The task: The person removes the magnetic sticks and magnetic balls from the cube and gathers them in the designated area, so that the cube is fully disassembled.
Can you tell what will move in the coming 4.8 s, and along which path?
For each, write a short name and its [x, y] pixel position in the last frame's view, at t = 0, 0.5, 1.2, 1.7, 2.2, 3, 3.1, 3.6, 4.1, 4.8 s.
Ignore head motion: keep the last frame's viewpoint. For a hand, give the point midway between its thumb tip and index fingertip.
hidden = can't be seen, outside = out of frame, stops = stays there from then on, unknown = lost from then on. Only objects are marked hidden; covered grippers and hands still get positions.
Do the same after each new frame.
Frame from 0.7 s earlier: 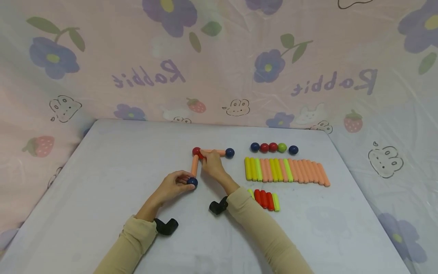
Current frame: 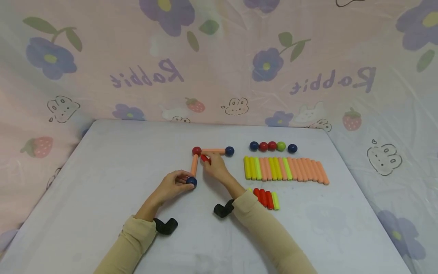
short red magnetic stick: [205, 159] [213, 165] [242, 180] [263, 183] [278, 191] [281, 199] stops
dark blue magnetic ball: [192, 182] [191, 182] [191, 181] [192, 181] [192, 182] [191, 181] [192, 182] [193, 183] [199, 185] [200, 185]
left hand: [194, 182] [194, 182] [194, 182] [194, 182] [194, 182] [194, 182] [194, 182] [193, 182] [197, 176] [203, 155]
right hand: [205, 158] [212, 166] [242, 180] [263, 185] [276, 191] [280, 197] [280, 197] [267, 191] [220, 191] [201, 186]

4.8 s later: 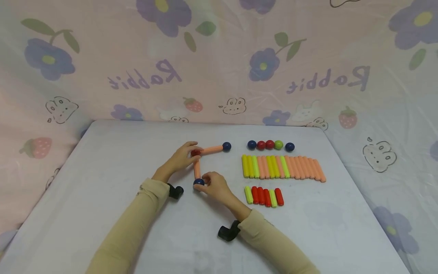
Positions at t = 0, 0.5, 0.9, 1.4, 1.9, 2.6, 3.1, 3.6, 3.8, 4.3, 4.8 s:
dark blue magnetic ball: [198, 184] [201, 186] [210, 188] [223, 183] [225, 181] [225, 179] [235, 171] [256, 161] [266, 157] [287, 148] [300, 144]
long peach magnetic stick: [197, 168] [198, 171] [200, 176] [206, 179] stops
red magnetic ball: [195, 153] [193, 157] [189, 163] [188, 173] [190, 180] stops
long peach magnetic stick: [211, 150] [209, 150] [203, 153] [195, 158] [192, 163] stops
dark blue magnetic ball: [227, 146] [223, 145] [214, 143] [200, 145] [194, 150] stops
left hand: [202, 154] [200, 158] [197, 164] [196, 174] [197, 182] stops
right hand: [199, 184] [201, 187] [209, 190] [219, 186] [220, 183] [222, 181] [231, 172] [255, 160] [264, 155] [288, 146] [302, 142]

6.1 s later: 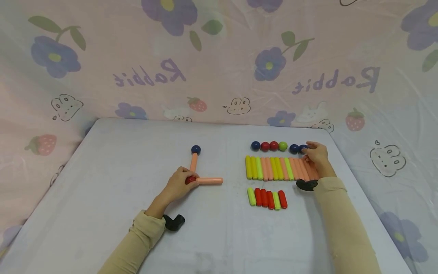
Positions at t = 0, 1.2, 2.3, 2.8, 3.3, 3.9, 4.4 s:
long peach magnetic stick: [210, 181] [211, 184] [205, 183] [204, 183] [209, 180] [232, 173] [239, 169]
right hand: [309, 146] [242, 180] [199, 183] [199, 184] [206, 179] [226, 162] [237, 156]

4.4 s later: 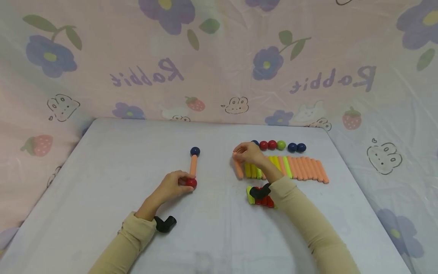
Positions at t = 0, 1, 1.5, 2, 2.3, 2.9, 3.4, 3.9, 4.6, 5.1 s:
red magnetic ball: [192, 183] [191, 183] [191, 184] [192, 185] [192, 185] [191, 184] [196, 186] [211, 186] [220, 181] [221, 179]
long peach magnetic stick: [194, 166] [193, 166] [193, 166] [193, 167] [193, 167] [193, 168] [194, 171] [197, 178] [203, 180] [203, 179]
dark blue magnetic ball: [195, 151] [194, 152] [195, 152] [195, 152] [195, 152] [194, 152] [189, 156] [181, 169] [184, 178] [184, 178]
left hand: [194, 185] [194, 185] [195, 185] [192, 178] [188, 164] [199, 156] [196, 158] [189, 171] [193, 181] [193, 182]
right hand: [235, 155] [243, 154] [241, 156] [223, 166] [203, 185] [191, 188] [198, 190] [209, 189] [216, 185] [218, 184]

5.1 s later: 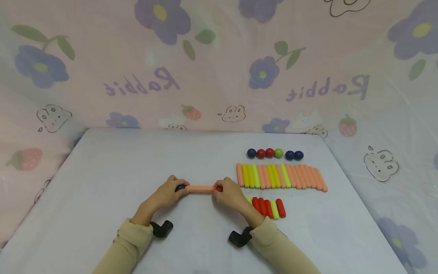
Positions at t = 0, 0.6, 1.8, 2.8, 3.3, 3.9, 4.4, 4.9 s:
red magnetic ball: [218, 188] [228, 179] [243, 152] stops
long peach magnetic stick: [201, 189] [200, 188] [200, 187] [200, 188] [202, 193] [202, 192] [202, 191] [218, 182]
dark blue magnetic ball: [181, 188] [180, 187] [180, 187] [180, 187] [190, 191] stops
left hand: [190, 191] [190, 190] [190, 189] [190, 189] [199, 194] stops
right hand: [215, 194] [224, 181] [244, 151] [245, 148] [203, 195] [198, 192] [199, 191] [211, 174]

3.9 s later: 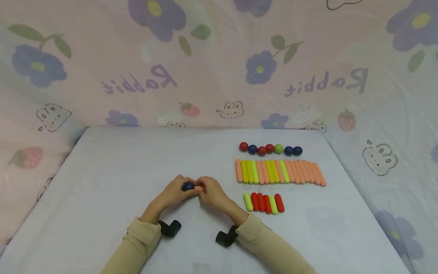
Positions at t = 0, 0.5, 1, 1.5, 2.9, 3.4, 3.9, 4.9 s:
long peach magnetic stick: [201, 189] [201, 187] [217, 178] [228, 173] [233, 173] stops
dark blue magnetic ball: [188, 186] [189, 186] [188, 186] [188, 186] [188, 187] [188, 187] [189, 182] [221, 156]
left hand: [198, 189] [198, 189] [197, 190] [198, 190] [197, 190] [198, 190] [198, 185] [226, 156]
right hand: [197, 189] [198, 187] [210, 170] [225, 162] [231, 161] [231, 162] [230, 164] [216, 212]

